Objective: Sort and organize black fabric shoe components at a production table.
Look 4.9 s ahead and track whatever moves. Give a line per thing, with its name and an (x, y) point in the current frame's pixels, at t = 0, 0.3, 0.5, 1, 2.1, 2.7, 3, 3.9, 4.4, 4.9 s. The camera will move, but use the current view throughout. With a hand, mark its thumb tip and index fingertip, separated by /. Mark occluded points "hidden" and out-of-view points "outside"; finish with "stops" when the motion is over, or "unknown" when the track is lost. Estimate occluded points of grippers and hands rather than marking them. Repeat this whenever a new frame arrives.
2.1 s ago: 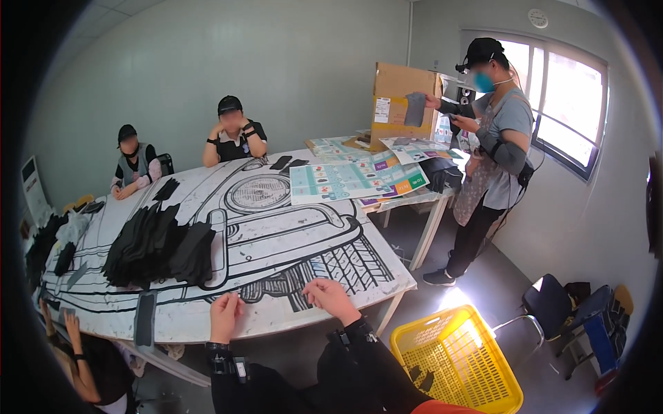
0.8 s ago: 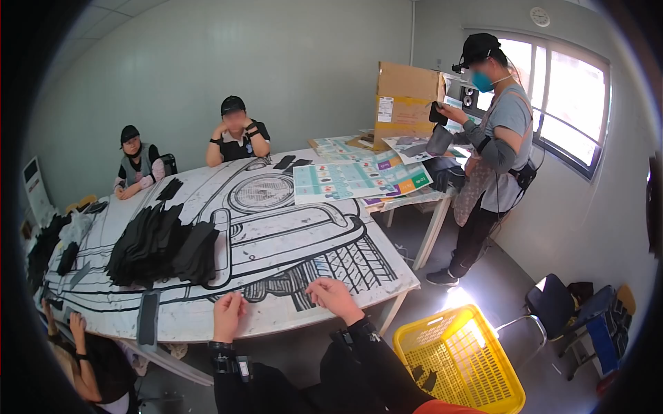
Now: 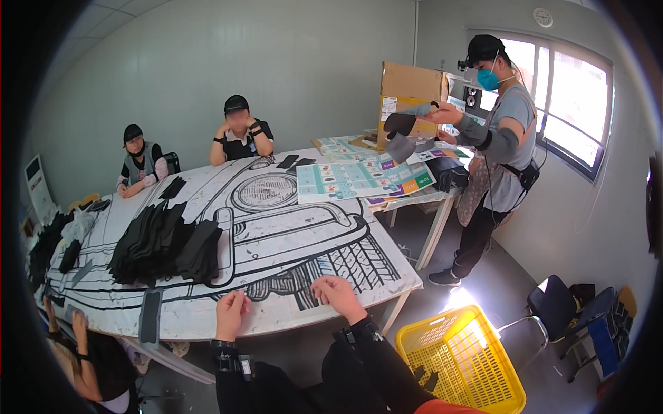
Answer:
gray fabric backing piece: (400, 148) (400, 148) (393, 213) (319, 330) (281, 291) stops
black fabric shoe piece: hidden hidden hidden hidden hidden hidden (194, 243) (287, 292) stops
left hand: (241, 291)/(247, 303) (245, 289)/(250, 302) (242, 292)/(248, 304) (258, 293)/(275, 300) (251, 298)/(249, 285) (232, 293)/(226, 282) (189, 261)/(181, 253) (247, 291)/(251, 282) (252, 296)/(248, 303) (256, 296)/(250, 305)
right hand: (317, 282)/(314, 285) (411, 216)/(420, 215) (401, 213)/(399, 212) (327, 324)/(320, 301) (307, 280)/(312, 268) (335, 270)/(338, 259) (338, 272)/(337, 268) (317, 281)/(312, 272) (309, 283)/(313, 268) (314, 285)/(313, 280)

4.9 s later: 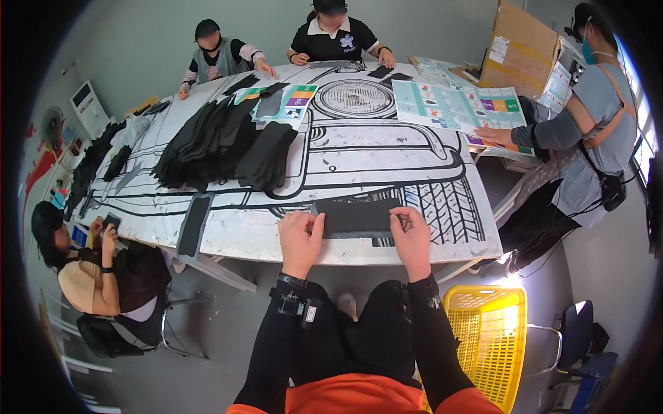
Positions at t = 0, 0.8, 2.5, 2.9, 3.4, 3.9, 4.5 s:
black fabric shoe piece: (356, 215) (351, 199) stops
left hand: (323, 216)/(314, 226) (323, 231)/(314, 234) stops

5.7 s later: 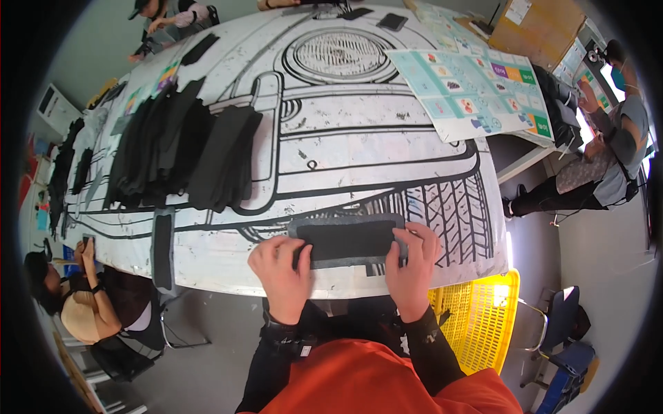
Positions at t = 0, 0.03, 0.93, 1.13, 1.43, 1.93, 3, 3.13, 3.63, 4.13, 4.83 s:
gray fabric backing piece: (347, 240) (347, 240) (347, 240) (347, 240) (347, 240) (259, 267) (160, 257) stops
black fabric shoe piece: (347, 240) (346, 243) (358, 302) (358, 302) (358, 302) (242, 302) (160, 255) stops
left hand: (306, 249)/(297, 244) (307, 251)/(303, 242) (346, 287)/(329, 253) (324, 307)/(308, 288) (270, 289)/(275, 288) (247, 293)/(234, 285) (260, 233)/(259, 230) (289, 231)/(289, 235) (276, 222)/(278, 230) (275, 222)/(278, 229) unknown
right hand: (393, 248)/(399, 229) (389, 250)/(393, 230) (372, 261)/(380, 230) (353, 281)/(354, 252) unknown

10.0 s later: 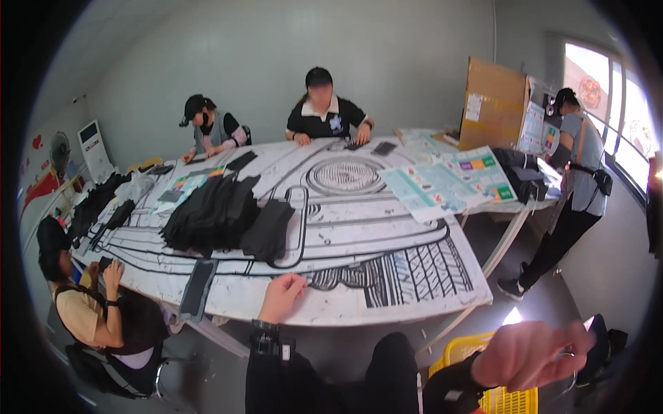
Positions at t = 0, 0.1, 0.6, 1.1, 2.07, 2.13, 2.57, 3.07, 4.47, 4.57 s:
left hand: (303, 281)/(305, 288) (302, 277)/(304, 285) (300, 281)/(301, 287) (301, 279)/(301, 285) (301, 280)/(302, 285) (304, 279)/(305, 283) (269, 286)/(285, 267) (337, 335)/(342, 323) (356, 356)/(358, 349) (361, 360)/(365, 350)

